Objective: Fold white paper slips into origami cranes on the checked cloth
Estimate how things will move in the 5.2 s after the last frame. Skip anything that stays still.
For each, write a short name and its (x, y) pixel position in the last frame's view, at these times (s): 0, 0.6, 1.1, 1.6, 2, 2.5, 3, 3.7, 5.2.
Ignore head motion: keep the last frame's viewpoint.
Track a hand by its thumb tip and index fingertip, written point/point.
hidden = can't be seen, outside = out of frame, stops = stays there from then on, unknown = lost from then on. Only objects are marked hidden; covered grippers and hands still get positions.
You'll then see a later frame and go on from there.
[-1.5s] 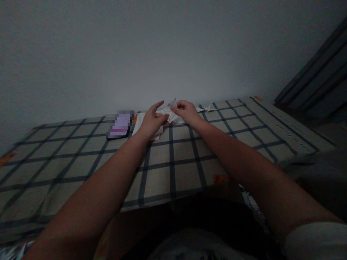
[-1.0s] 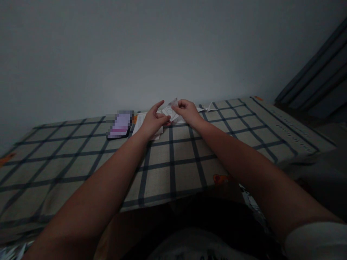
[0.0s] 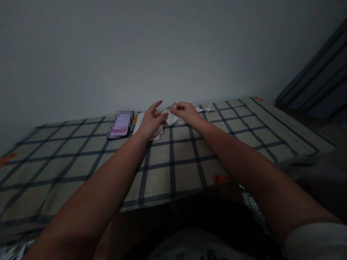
partly folded white paper slip: (171, 115) (168, 117) (169, 115) (169, 115) (168, 111) (166, 109) (165, 109) (164, 115) (169, 115)
left hand: (169, 114)/(163, 101) (163, 110)/(156, 100) (168, 111)/(167, 109) (169, 113)/(168, 115) (169, 112)/(168, 113) (169, 113)/(167, 115) (168, 113)/(166, 114) (164, 109)/(162, 111) (167, 113)/(164, 111)
right hand: (169, 110)/(174, 112) (173, 113)/(167, 112) (171, 110)/(171, 109) (170, 110)/(170, 112) (169, 111)/(171, 114) (168, 113)/(172, 116) (169, 116)/(171, 118) (167, 121)/(171, 125) (169, 112)/(169, 112)

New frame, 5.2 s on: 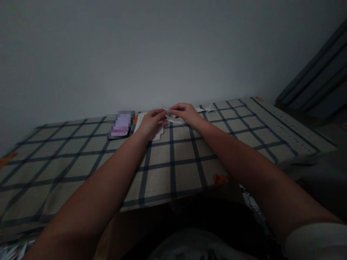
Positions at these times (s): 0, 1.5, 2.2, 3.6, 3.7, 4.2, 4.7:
left hand: (168, 113)/(165, 111) (169, 116)/(168, 110) stops

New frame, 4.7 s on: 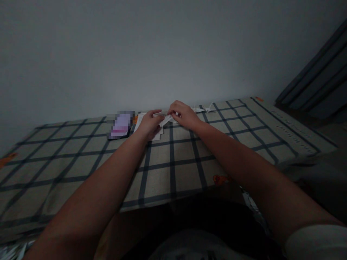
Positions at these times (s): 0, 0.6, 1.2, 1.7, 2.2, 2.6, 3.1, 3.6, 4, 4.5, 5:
right hand: (172, 115)/(168, 116) (172, 119)/(169, 118) (169, 118)/(164, 116) (169, 116)/(166, 103) (169, 114)/(165, 112) (169, 114)/(166, 110) (170, 113)/(166, 109) (171, 115)/(167, 106) (172, 116)/(167, 106) stops

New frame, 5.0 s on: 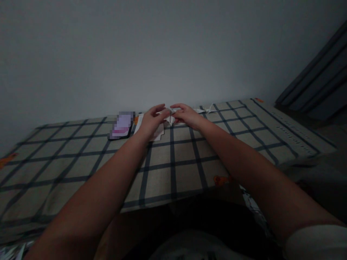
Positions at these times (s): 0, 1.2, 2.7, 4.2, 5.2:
partly folded white paper slip: (170, 116) (170, 121) (170, 123) (169, 116) (168, 116)
left hand: (170, 112)/(166, 107) (170, 114)/(169, 112) (169, 110)/(168, 112) (169, 111)/(170, 110) (167, 115)/(168, 115)
right hand: (172, 116)/(170, 108) (170, 115)/(172, 117) (169, 116)/(171, 119) (170, 112)/(172, 114) (171, 113)/(170, 115)

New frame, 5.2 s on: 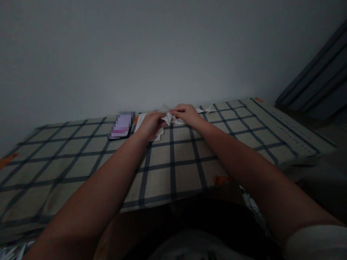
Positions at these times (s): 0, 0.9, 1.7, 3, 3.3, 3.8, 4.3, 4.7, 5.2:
left hand: (167, 115)/(168, 115) (166, 108)/(171, 109) (169, 112)/(172, 114) (171, 116)/(172, 115) (170, 117)/(170, 115) stops
right hand: (170, 113)/(170, 115) (173, 108)/(176, 110) (170, 109)/(176, 113) (170, 110)/(170, 111) stops

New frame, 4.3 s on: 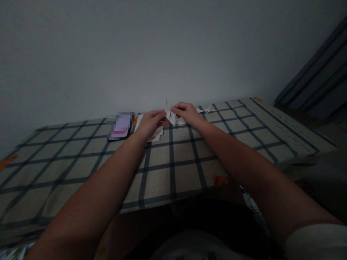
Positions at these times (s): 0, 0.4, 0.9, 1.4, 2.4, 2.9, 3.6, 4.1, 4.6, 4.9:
partly folded white paper slip: (170, 114) (170, 116) (170, 115) (169, 117) (171, 122) (171, 121) (174, 120) (168, 114) stops
left hand: (168, 113)/(169, 113) (169, 114)/(169, 114) (169, 113)/(168, 114) (169, 112)/(165, 116) (173, 118)/(168, 120) (171, 115)/(170, 118) (173, 117)/(171, 119) (165, 110)/(165, 111) stops

